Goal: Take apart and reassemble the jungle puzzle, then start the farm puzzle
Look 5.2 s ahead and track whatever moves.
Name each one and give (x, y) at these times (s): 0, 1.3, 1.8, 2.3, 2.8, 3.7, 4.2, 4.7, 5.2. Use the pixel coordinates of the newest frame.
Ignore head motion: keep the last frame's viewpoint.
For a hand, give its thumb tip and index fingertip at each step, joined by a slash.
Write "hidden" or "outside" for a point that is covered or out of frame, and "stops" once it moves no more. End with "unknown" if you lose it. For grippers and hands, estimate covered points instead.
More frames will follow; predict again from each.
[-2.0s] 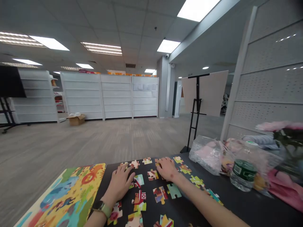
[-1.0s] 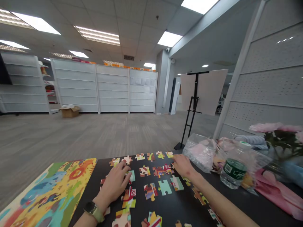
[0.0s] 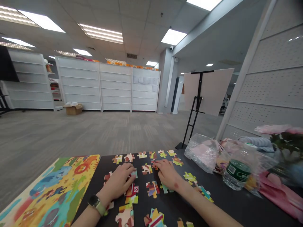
pink and green pig puzzle piece: hidden (124, 168) (115, 168) (115, 169) stops
sky and roof edge puzzle piece: (134, 173) (133, 167) stops
red barn window puzzle piece: (133, 194) (133, 194) (133, 194) (133, 194) (133, 194) (132, 192) (129, 184) stops
green and pink animal puzzle piece: (107, 205) (107, 205) (107, 205) (107, 205) (109, 204) (112, 201) (119, 194) (112, 195) (110, 189)
left hand: (135, 174)/(137, 174) (122, 180)/(123, 170) (111, 176)/(115, 165) (126, 178)/(128, 168) (132, 182)/(134, 174) (112, 203)/(117, 192) (109, 195)/(116, 186) (108, 200)/(111, 198) (99, 207)/(101, 194)
right hand: (161, 173)/(153, 169) (160, 184)/(152, 178) (157, 185)/(150, 180) (153, 182)/(146, 175) (162, 173)/(152, 170) (147, 207)/(134, 197) (137, 194)/(129, 192) (118, 209)/(114, 202) (146, 190)/(139, 184)

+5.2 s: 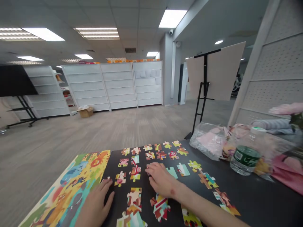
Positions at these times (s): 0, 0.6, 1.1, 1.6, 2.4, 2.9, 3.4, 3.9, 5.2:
brown and cream cow puzzle piece: hidden (110, 199) (110, 199) (110, 199) (110, 199) (110, 199) hidden hidden (103, 208)
green and brown puzzle piece: (191, 211) (191, 211) (191, 211) (191, 211) (190, 216) (184, 184) (187, 182) stops
red striped barn puzzle piece: (160, 207) (160, 207) (160, 207) (160, 207) (160, 207) (162, 205) (146, 181) (152, 189) (152, 188)
left hand: (112, 193)/(114, 183) (144, 185)/(141, 172) (156, 184)/(156, 172) (167, 188)/(167, 177) (155, 188)/(158, 188) outside/(166, 198) (144, 192)/(150, 176) (128, 201)/(134, 193) outside
right hand: (151, 178)/(145, 173) (177, 167)/(167, 163) (183, 173)/(173, 171) (205, 166)/(196, 167) (198, 208)/(190, 211) (185, 184)/(177, 183) (175, 204)/(167, 195) (167, 210)/(154, 200) (119, 217)/(109, 207)

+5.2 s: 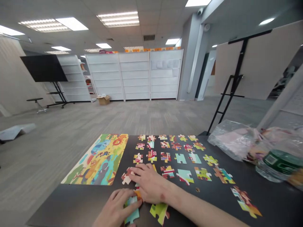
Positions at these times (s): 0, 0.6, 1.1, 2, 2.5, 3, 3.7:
pink and brown corner puzzle piece: hidden hidden hidden hidden (127, 206) (125, 196) (128, 202)
green grass puzzle piece: (160, 211) (192, 213) (221, 214) (222, 202) stops
red and orange roof puzzle piece: (133, 205) (145, 194) (163, 196) (197, 198) stops
white fence puzzle piece: hidden hidden hidden (156, 205) (153, 196) stops
left hand: (135, 222)/(143, 202) (132, 215)/(135, 198) unknown
right hand: (140, 187)/(131, 177) (150, 225)/(144, 202) (222, 220)/(216, 209) (181, 217)/(167, 200) (164, 220)/(153, 201) outside outside

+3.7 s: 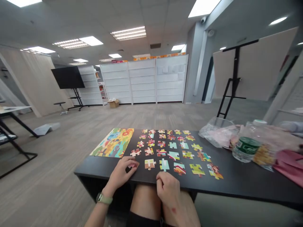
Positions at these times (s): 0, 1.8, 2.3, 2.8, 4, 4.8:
pink and green pig puzzle piece: (143, 137) (143, 137) (143, 137) (126, 159) (125, 167) (127, 169)
left hand: (135, 166)/(137, 165) (132, 143)/(132, 147) (146, 136)/(145, 135) (125, 153)/(121, 159) (125, 170)/(130, 156) (126, 170)/(132, 167)

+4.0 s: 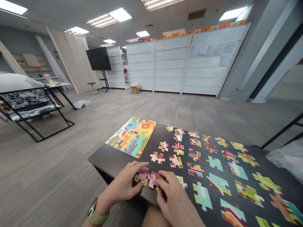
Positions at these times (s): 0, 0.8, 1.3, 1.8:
pink and green pig puzzle piece: (142, 177) (144, 180) (155, 194) (157, 183)
pink and brown corner puzzle piece: (153, 180) (153, 181) (151, 178) (148, 175)
left hand: (141, 182)/(149, 164) (142, 184)/(152, 183) (151, 202)/(157, 191) (152, 202)/(158, 190)
right hand: (164, 190)/(153, 185) (163, 192)/(152, 181) (191, 199)/(182, 196) (193, 208)/(184, 205)

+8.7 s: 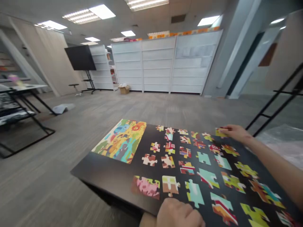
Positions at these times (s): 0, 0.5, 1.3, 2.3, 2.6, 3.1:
lime and cream puzzle piece: (221, 132) (143, 167) (140, 174) stops
brown and cream cow puzzle piece: (150, 160) (150, 160) (150, 160) (143, 163) (143, 160) (144, 154)
left hand: (200, 220)/outside (153, 214)/(160, 201) (137, 199)/(143, 190) (137, 193)/(141, 187) (138, 191)/(142, 182) (142, 182)/(141, 177)
right hand: (216, 128)/(219, 133) (143, 165)/(142, 161) (153, 147)/(146, 149) (145, 171)/(146, 165) unknown

